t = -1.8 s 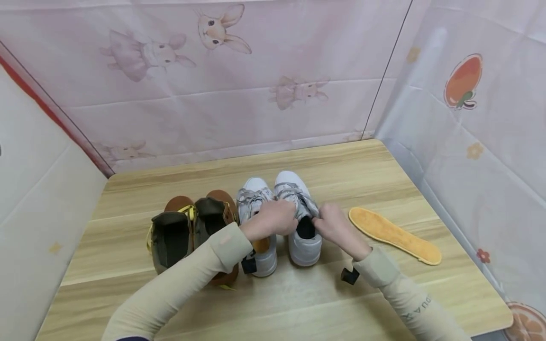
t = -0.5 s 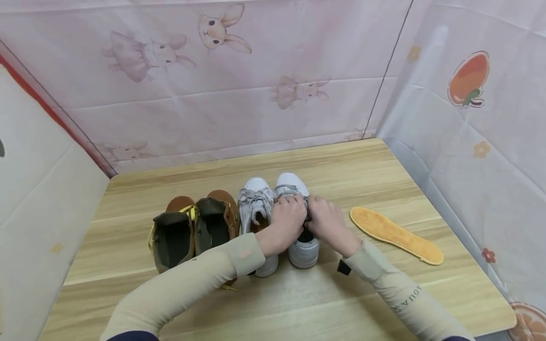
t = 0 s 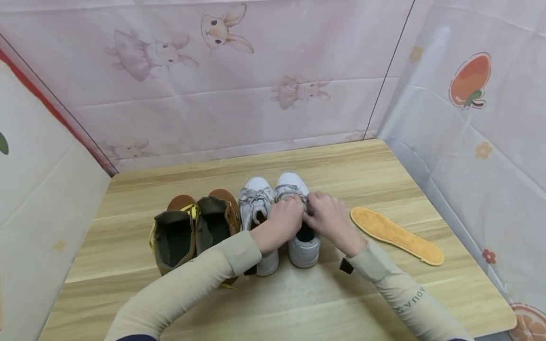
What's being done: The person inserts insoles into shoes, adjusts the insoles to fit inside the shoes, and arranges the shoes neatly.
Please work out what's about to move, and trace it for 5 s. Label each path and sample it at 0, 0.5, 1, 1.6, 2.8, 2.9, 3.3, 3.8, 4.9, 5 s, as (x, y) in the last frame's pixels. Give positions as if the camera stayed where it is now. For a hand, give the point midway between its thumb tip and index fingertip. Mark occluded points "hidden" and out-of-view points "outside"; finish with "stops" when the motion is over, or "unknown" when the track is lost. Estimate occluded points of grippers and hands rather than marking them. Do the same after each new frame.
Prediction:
orange insole: (398, 236) (398, 236) (398, 236) (398, 236) (390, 232) (389, 233) (383, 232) (365, 226) (329, 272) (327, 270)
right hand: (304, 210) (309, 212) (309, 208) (307, 211) (383, 238) (383, 237) (378, 234) (353, 208) (316, 255) (313, 252)

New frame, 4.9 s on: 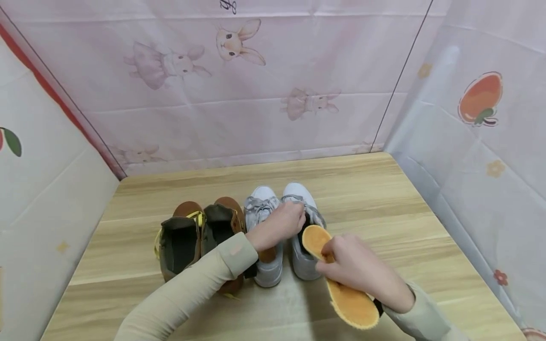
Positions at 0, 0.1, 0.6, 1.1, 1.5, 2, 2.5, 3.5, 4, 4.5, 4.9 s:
orange insole: (338, 282) (336, 280) (329, 273) (315, 264) (309, 257) (301, 245) (303, 232) (302, 240) (302, 239) stops
right hand: (323, 266) (320, 262) (315, 257) (303, 240) (299, 236) (295, 262) (300, 251) (299, 251) (299, 242) (304, 248) (305, 242)

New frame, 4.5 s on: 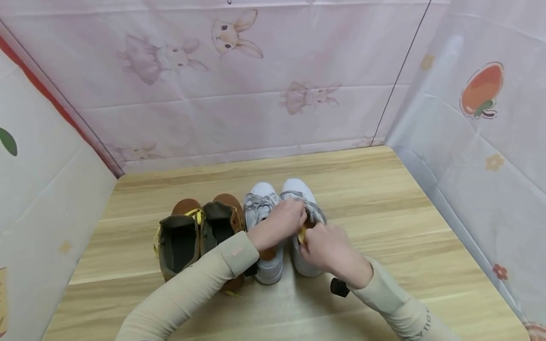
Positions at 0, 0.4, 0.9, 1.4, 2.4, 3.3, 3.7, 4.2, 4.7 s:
white sneaker: (304, 226) (304, 226) (304, 226) (303, 226) (305, 227) (297, 227) (298, 225) (298, 225) (310, 213)
white sneaker: (264, 228) (264, 228) (264, 228) (264, 228) (264, 228) (264, 228) (263, 232) (265, 231) (279, 218)
brown boot with yellow laces: (180, 241) (180, 241) (180, 241) (180, 241) (180, 241) (180, 241) (181, 243) (185, 241) (204, 229)
brown boot with yellow laces: (223, 233) (223, 233) (223, 233) (223, 233) (223, 233) (223, 233) (221, 242) (224, 239) (243, 227)
left hand: (298, 215) (298, 214) (298, 214) (298, 213) (295, 228) (187, 249) (199, 248) (201, 241) (220, 226)
right hand: (305, 245) (306, 239) (308, 242) (303, 238) (316, 228) (299, 218) (279, 237) (282, 232) (297, 218)

